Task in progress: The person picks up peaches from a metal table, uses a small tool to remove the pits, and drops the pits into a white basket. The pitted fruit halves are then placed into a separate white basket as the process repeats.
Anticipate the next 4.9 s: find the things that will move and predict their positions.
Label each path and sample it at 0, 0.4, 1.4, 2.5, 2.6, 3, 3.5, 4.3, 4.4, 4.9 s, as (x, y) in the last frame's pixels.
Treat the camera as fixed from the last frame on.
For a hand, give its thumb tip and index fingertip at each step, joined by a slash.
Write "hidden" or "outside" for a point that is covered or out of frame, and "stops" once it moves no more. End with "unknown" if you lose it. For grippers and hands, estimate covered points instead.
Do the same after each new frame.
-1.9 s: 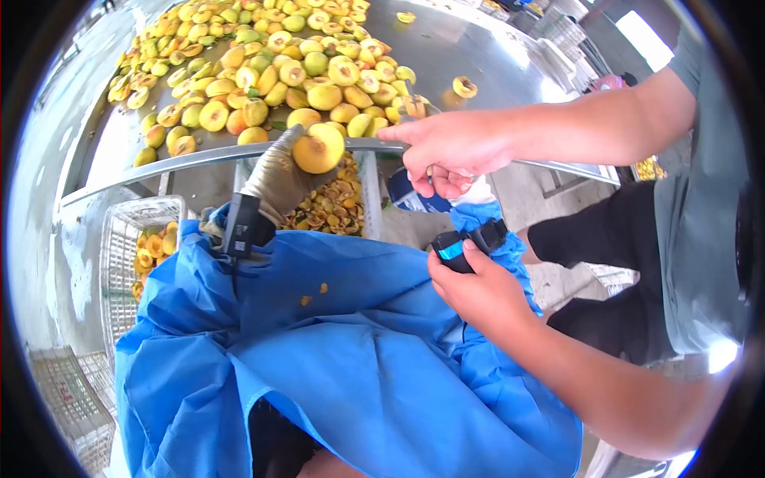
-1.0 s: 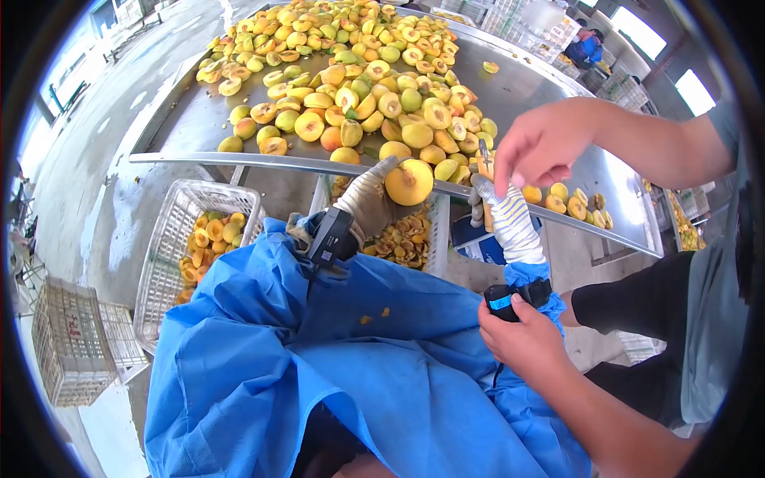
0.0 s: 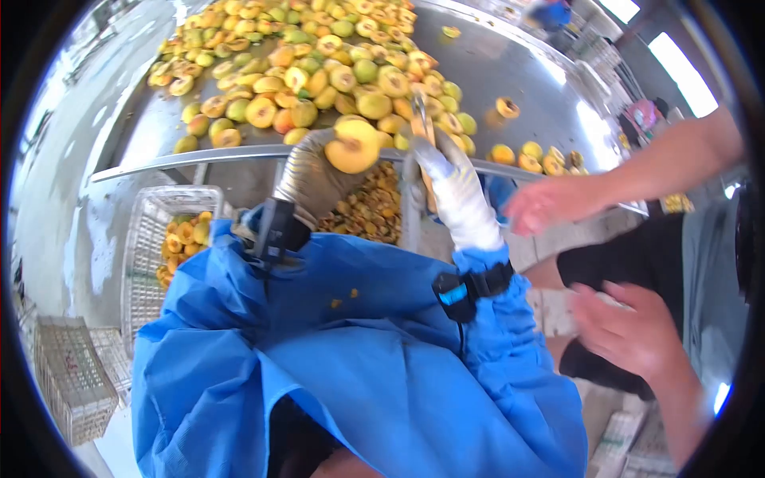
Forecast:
wooden-handled pitting tool: (422, 129) (363, 154) (340, 154) (374, 190) (370, 187) (362, 183) (362, 143) (345, 158) stops
yellow peach half: (353, 146) (331, 135) (329, 134) hidden hidden hidden hidden hidden hidden hidden
yellow-orange peach half: (261, 112) (261, 112) (261, 112) (261, 112) (261, 112) (263, 107) (338, 128) (337, 137) (337, 134) (333, 140)
left hand: (332, 130)/(357, 127) (310, 116)/(332, 109) (311, 102)/(333, 111) (195, 173)/(185, 166) (200, 146)/(186, 131) (270, 112)/(258, 96) (322, 104)/(340, 105) (322, 107)/(341, 116) (320, 110)/(339, 114) (324, 103)/(351, 110)
right hand: (428, 209)/(434, 184) (358, 170)/(369, 149) (332, 170)/(346, 153) (377, 202)/(385, 190) (370, 199)/(376, 185) (359, 193)/(367, 177) (355, 156)/(364, 140) (343, 175)/(352, 154) (331, 168)/(339, 153) (350, 150)/(345, 183)

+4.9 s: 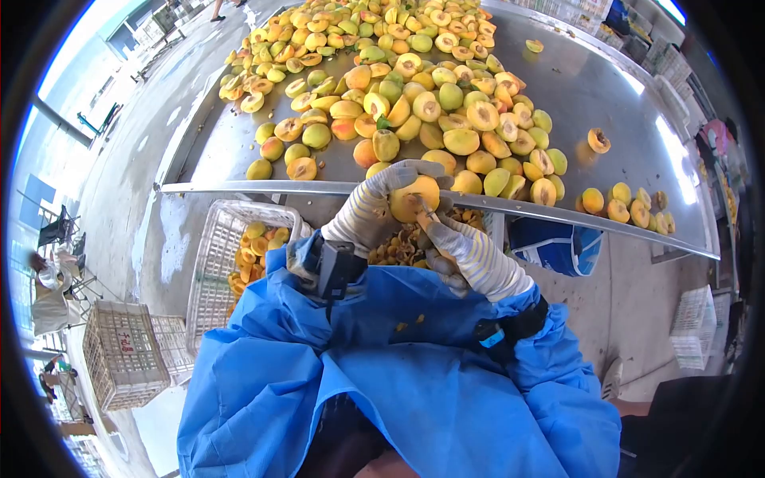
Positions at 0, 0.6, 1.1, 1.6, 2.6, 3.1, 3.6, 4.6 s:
wooden-handled pitting tool: (428, 222) (470, 240) (466, 236) (453, 237) (446, 213) (433, 217) (429, 215) (424, 225)
yellow-orange peach half: (415, 198) (386, 220) hidden hidden hidden hidden hidden hidden
red-blushed peach half: (366, 153) (366, 153) (366, 153) (366, 153) (419, 189) (417, 197) stops
left hand: (404, 157)/(435, 160) (397, 226)/(396, 214) (233, 206)/(220, 203) (340, 147)/(319, 139) (396, 162)/(431, 163) (392, 171)/(422, 172) (389, 173)/(416, 169) (407, 172)/(426, 184)
right hand: (433, 216)/(425, 248) (459, 253)/(469, 239) (462, 251)/(479, 239) (448, 252)/(464, 239) (438, 232)/(452, 206) (424, 235)/(441, 213) (419, 237)/(418, 226) (419, 232)/(409, 247)

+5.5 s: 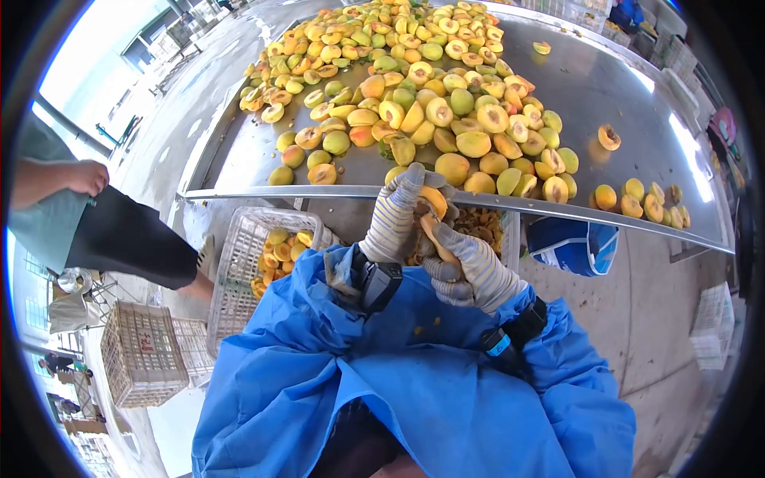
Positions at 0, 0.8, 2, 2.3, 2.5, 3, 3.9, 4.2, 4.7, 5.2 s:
wooden-handled pitting tool: (434, 232) (477, 242) (437, 195) (442, 201) (437, 205) (442, 202) (426, 210) (422, 211) (421, 224) (421, 226)
red-blushed peach half: (432, 202) (262, 220) hidden hidden hidden hidden hidden hidden hidden hidden
orange peach half: (308, 139) (308, 139) (388, 167) (418, 184) (417, 190) (421, 183) (417, 189) (408, 186) (417, 200) (420, 196)
left hand: (412, 168)/(436, 181) (252, 204)/(260, 202) (361, 142)/(390, 138) (392, 161)/(426, 159) (382, 161)/(424, 165) (388, 162)/(419, 163) (404, 166)/(420, 169) (384, 158)/(421, 188) (409, 160)/(428, 173) (408, 170)/(427, 166)
right hand: (444, 219)/(430, 254) (480, 259)/(470, 223) (429, 219)/(435, 188) (436, 220)/(449, 195) (435, 224)/(450, 208) (438, 218)/(446, 200) (425, 219)/(418, 229) (419, 228)/(417, 234) (424, 224)/(416, 247) (436, 216)/(421, 245)

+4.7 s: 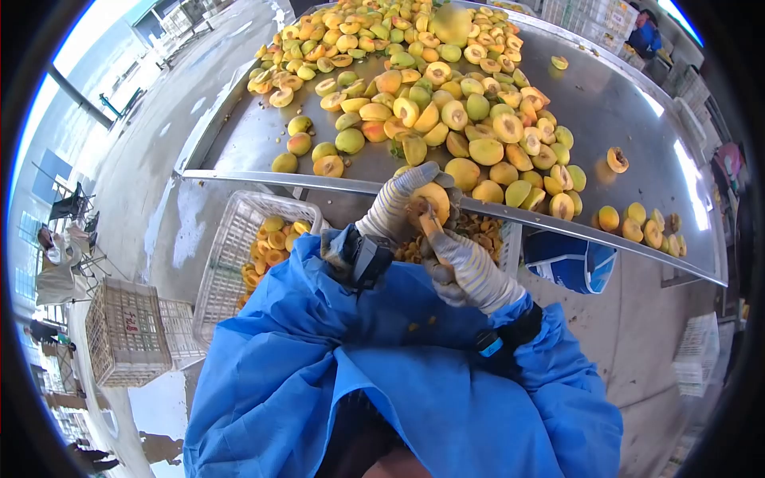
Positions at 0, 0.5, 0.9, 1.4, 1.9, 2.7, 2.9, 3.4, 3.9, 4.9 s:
wooden-handled pitting tool: (433, 229) (434, 231) (439, 240) (493, 254) (471, 250) (455, 211) (454, 215) (452, 218) (445, 235) (443, 236)
orange peach half: (430, 204) (432, 201) (434, 207) (364, 205) hidden hidden hidden hidden hidden hidden
pale yellow peach half: (325, 152) (325, 152) (325, 152) (325, 152) (350, 160) (425, 188) (430, 194) (433, 196) (436, 208) (435, 202)
left hand: (427, 162)/(443, 177) (425, 172)/(443, 170) (430, 168)/(448, 181) (367, 165)/(385, 169) (328, 147)/(321, 143) (403, 152)/(440, 160) (411, 158)/(443, 167) (412, 164)/(441, 172) (434, 178)/(450, 190) (420, 164)/(445, 178)
right hand: (436, 230)/(425, 252) (450, 224)/(431, 251) (448, 240)/(437, 261) (488, 265)/(497, 257) (464, 266)/(477, 251) (448, 230)/(455, 205) (447, 234)/(461, 219) (444, 235)/(460, 226) (440, 243)/(438, 252) (459, 230)/(441, 261)

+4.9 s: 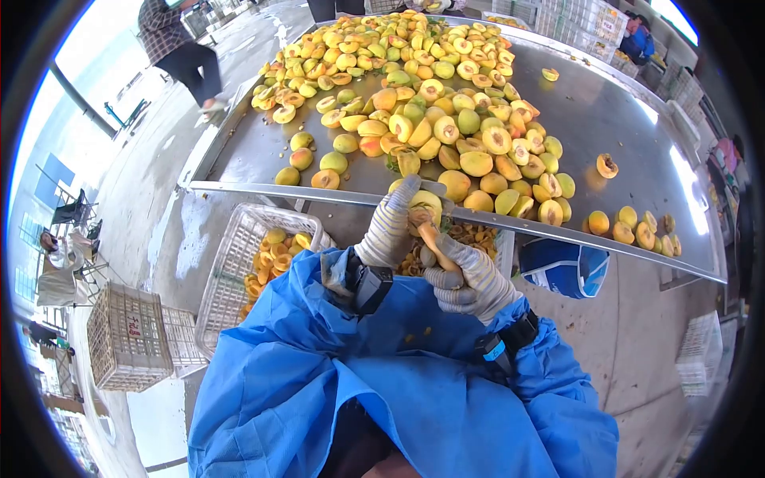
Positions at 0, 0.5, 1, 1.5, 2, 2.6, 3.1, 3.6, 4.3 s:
wooden-handled pitting tool: (432, 239) (464, 237) (479, 253) (464, 248) (446, 219) (444, 227) (433, 235) (425, 237) (423, 236)
pale yellow peach half: (424, 209) (380, 207) hidden hidden hidden hidden hidden hidden hidden
yellow-green peach half: (345, 143) (345, 143) (345, 143) (349, 123) (429, 197) (431, 205) (424, 213) stops
left hand: (410, 175)/(435, 188) (374, 175)/(394, 189) (288, 181)/(282, 163) (363, 132)/(353, 122) (417, 169)/(445, 197) (413, 177)/(440, 190) (414, 179)/(431, 199) (402, 180)/(419, 201) (417, 187)/(435, 200)
right hand: (446, 233)/(430, 262) (467, 253)/(461, 267) (480, 266)/(479, 237) (460, 261)/(463, 238) (442, 237)/(453, 216) (438, 249)/(443, 234) (428, 247)/(427, 234) (419, 249)/(413, 262) (422, 241)/(422, 260)

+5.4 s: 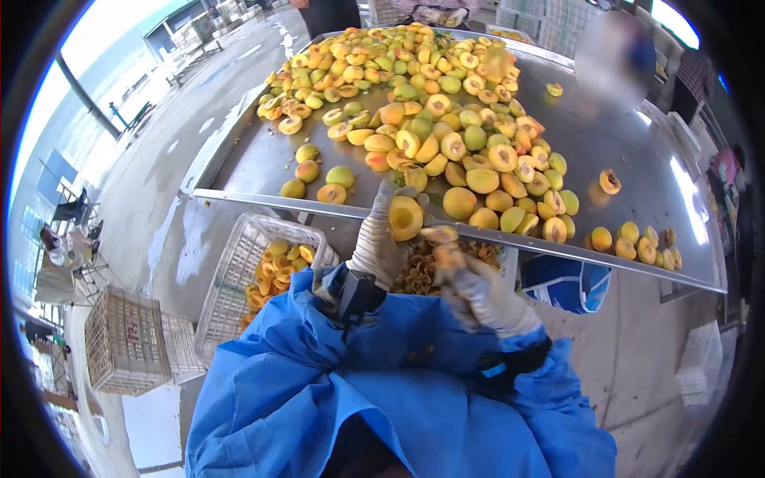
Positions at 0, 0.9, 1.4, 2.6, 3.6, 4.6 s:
wooden-handled pitting tool: (446, 251) (472, 273) (474, 259) (485, 238) (605, 201) (557, 207)
green-skinned peach half: (341, 177) (366, 167) (391, 158) (427, 202) (590, 211) (618, 226)
orange peach half: (331, 194) (331, 194) (331, 194) (331, 194) hidden (361, 175)
left hand: (384, 182)/(409, 191) (348, 177)/(338, 174) (370, 135)/(392, 133) (409, 184)/(424, 180) (397, 178)/(395, 155) (369, 169)/(364, 162)
right hand: (457, 267)/(439, 281) (481, 289)/(469, 269) (474, 280)/(463, 257) (477, 254)/(481, 238) (589, 212)/(605, 208) (547, 219)/(556, 201)

